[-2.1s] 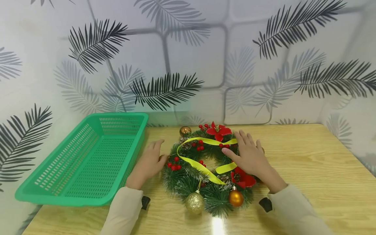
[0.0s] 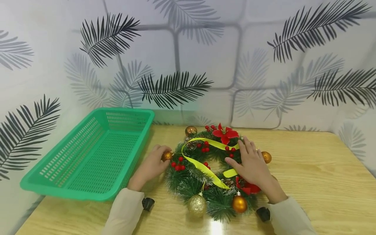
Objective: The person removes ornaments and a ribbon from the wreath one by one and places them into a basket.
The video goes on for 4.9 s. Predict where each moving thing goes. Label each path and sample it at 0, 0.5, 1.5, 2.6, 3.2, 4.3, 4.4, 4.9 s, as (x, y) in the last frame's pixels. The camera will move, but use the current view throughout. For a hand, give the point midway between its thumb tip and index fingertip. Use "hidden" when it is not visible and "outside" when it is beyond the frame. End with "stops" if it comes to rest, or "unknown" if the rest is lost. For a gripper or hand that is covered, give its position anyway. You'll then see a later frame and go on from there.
small orange ball ornament: (167, 156) (168, 152) (166, 143) (145, 134) (138, 125) (119, 133) (120, 134) (132, 151)
left hand: (173, 153) (173, 149) (171, 140) (152, 131) (144, 124) (129, 131) stops

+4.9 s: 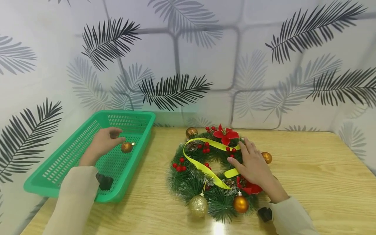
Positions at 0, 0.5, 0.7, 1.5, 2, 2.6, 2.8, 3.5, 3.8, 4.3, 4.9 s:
left hand: (131, 134) (132, 133) (131, 134) (138, 130) (158, 127) (183, 132) stops

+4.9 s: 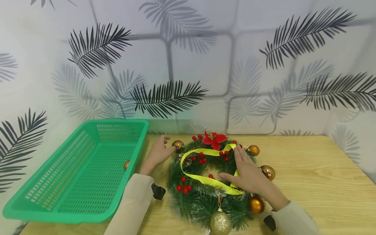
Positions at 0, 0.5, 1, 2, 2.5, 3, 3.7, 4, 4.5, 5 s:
shiny copper ball ornament: (177, 146) (174, 151) (174, 154) (174, 154) (174, 155) (173, 155) (175, 151) (174, 151) stops
left hand: (175, 140) (177, 142) (176, 145) (174, 148) (175, 148) (175, 147) (176, 144) (176, 142) (175, 142) (174, 139)

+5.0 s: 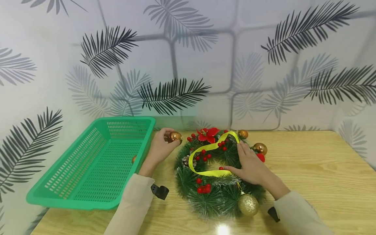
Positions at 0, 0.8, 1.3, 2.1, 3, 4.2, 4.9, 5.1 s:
shiny copper ball ornament: (175, 136) (167, 127) (156, 124) (132, 132) (119, 140) (123, 146) (105, 160) (100, 164)
left hand: (179, 135) (173, 126) (163, 124) (142, 128) (129, 138) (133, 142) (135, 140) (137, 141)

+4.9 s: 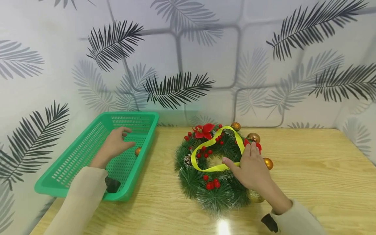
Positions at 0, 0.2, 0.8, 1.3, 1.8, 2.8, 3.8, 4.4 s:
green Christmas wreath: (218, 166) (218, 166) (218, 166) (218, 166) (218, 166) (216, 169) (215, 173) (217, 177)
shiny copper ball ornament: (111, 153) (105, 157) (87, 171) stops
left hand: (139, 135) (141, 135) (148, 131) (152, 127) (165, 126) (176, 131) (184, 133) (183, 137)
right hand: (233, 148) (234, 149) (231, 152) (232, 151) (232, 153) (232, 157) stops

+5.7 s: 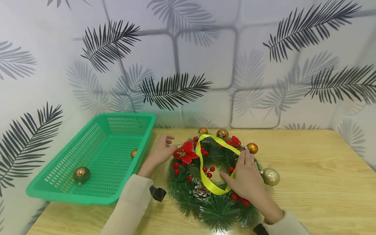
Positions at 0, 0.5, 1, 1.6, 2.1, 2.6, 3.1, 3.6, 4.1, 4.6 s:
green Christmas wreath: (214, 180) (215, 179) (217, 179) (220, 174) stops
tiny pale gold ornament: (177, 148) (177, 148) hidden hidden hidden (170, 150) (171, 147) (171, 142) stops
left hand: (179, 140) (178, 141) (176, 144) (177, 143) (178, 145) (178, 149) (178, 144) (180, 140) stops

